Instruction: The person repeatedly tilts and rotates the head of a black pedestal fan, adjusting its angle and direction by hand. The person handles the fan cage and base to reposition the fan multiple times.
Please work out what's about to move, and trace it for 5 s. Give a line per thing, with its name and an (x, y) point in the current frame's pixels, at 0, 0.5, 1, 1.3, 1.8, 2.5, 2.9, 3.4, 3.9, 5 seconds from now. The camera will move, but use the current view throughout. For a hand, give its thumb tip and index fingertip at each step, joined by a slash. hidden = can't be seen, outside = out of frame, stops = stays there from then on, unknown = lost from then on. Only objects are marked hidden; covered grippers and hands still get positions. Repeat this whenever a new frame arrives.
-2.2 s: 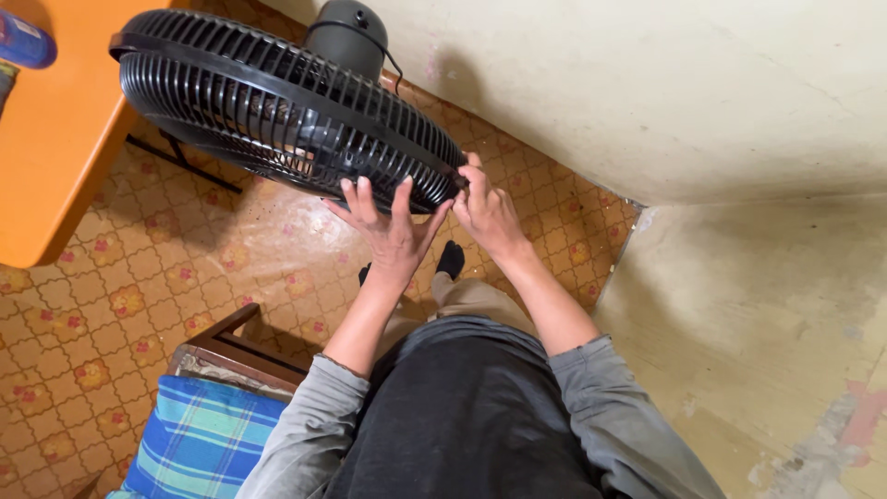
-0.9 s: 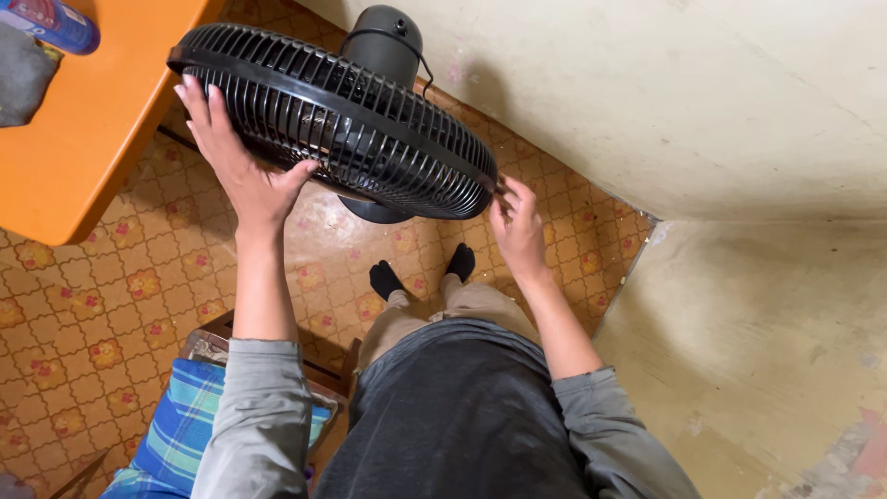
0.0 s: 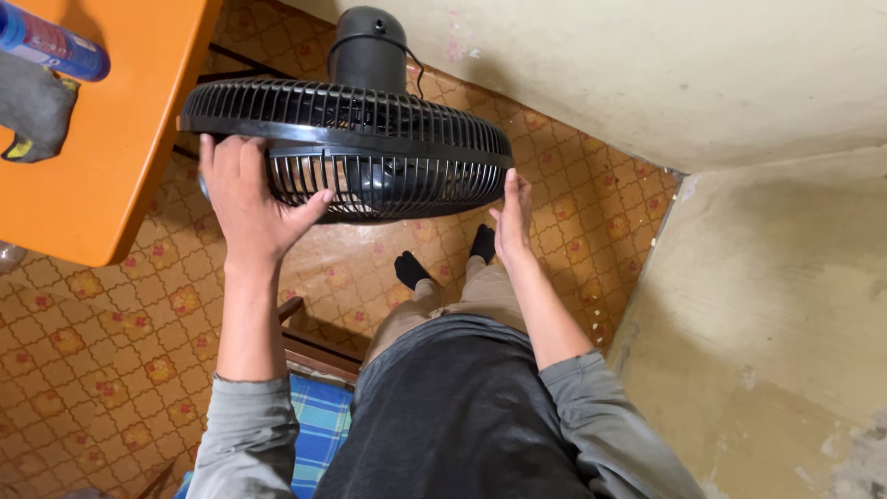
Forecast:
black pedestal fan: (349, 139) (371, 148) (370, 139) (378, 145) (391, 129) (425, 124) (416, 144) (409, 133) (403, 131) (393, 124)
left hand: (332, 185)/(268, 151) (369, 219)/(359, 168) (415, 176)/(380, 155) (400, 174)/(385, 169) (399, 180)/(414, 162) (442, 173)/(442, 170) (464, 145)/(504, 128) (460, 133)/(504, 130) (429, 134)/(481, 139) (474, 141)/(476, 134)
right hand: (515, 173)/(509, 173) (530, 172)/(524, 165) (513, 180)/(515, 174) (470, 180)/(521, 191) (472, 165)/(434, 165) (479, 153)/(528, 182) (469, 153)/(522, 186) (499, 178)/(493, 190) stops

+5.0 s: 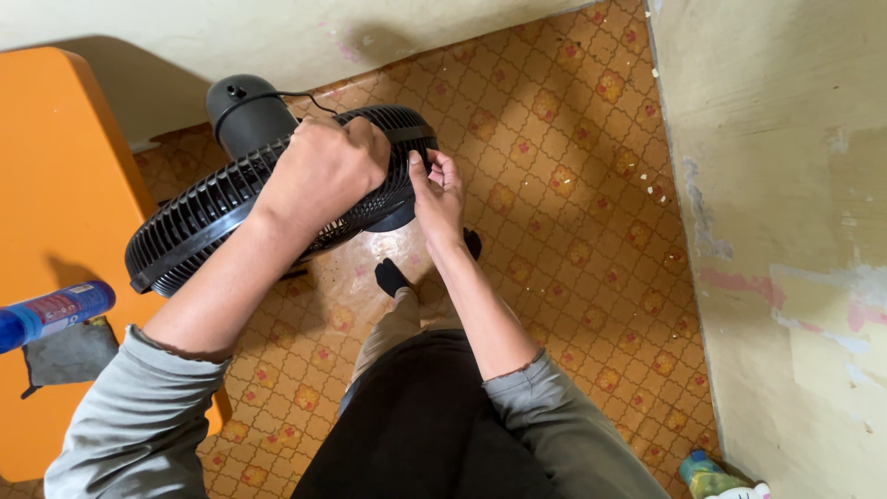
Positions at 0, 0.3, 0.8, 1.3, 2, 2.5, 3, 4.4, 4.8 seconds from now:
black pedestal fan: (284, 191) (285, 191) (285, 186) (287, 185) (300, 186) (295, 179) (286, 189) (253, 214) (264, 205)
left hand: (348, 151)/(343, 146) (357, 150)/(351, 148) (370, 143)/(371, 138) (366, 146)/(363, 140) (363, 138)/(365, 126) (369, 140)/(376, 126) (403, 163)/(378, 150) (429, 175)/(366, 223) (341, 229)/(277, 293)
right hand: (412, 156)/(418, 155) (405, 162)/(417, 159) (407, 167)/(421, 161) (394, 159)/(411, 151) (418, 148)/(419, 143) (415, 121)/(408, 98) (420, 131)/(409, 111) (419, 159)/(415, 138) (430, 148)/(426, 130)

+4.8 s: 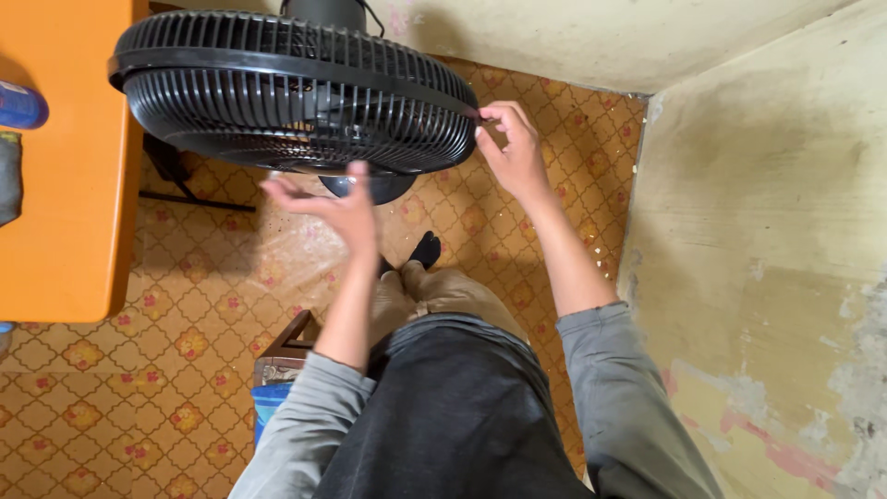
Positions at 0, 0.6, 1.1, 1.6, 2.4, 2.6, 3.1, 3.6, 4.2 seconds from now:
black pedestal fan: (302, 94) (326, 100) (319, 99) (325, 101) (363, 70) (364, 76) (365, 55) (399, 62) (385, 56)
left hand: (358, 159)/(261, 186) (254, 150)/(173, 137) (197, 203)/(186, 170) (159, 151)/(166, 120) (305, 140)/(278, 95) (295, 139)/(278, 100) (285, 99)/(300, 76) (332, 66)/(374, 33) (318, 63)/(372, 29)
right hand: (479, 130)/(485, 112) (478, 148)/(493, 131) (475, 141)/(492, 121) (484, 144)/(487, 129) (423, 148)/(455, 156) (406, 100)/(457, 153) (367, 71)/(461, 123) (362, 72)/(460, 128) (357, 48)/(465, 100)

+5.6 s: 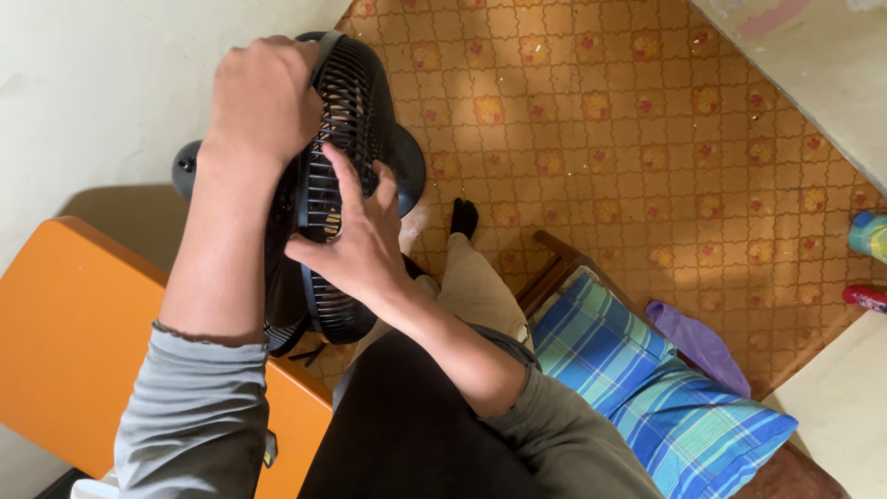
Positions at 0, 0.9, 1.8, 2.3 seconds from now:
left hand: (293, 87)/(302, 65) (304, 70)/(304, 79) (310, 102)/(308, 106) (305, 104)/(310, 108)
right hand: (292, 251)/(332, 145) (336, 191)/(373, 151) (341, 108)/(395, 94) (347, 97)/(380, 108)

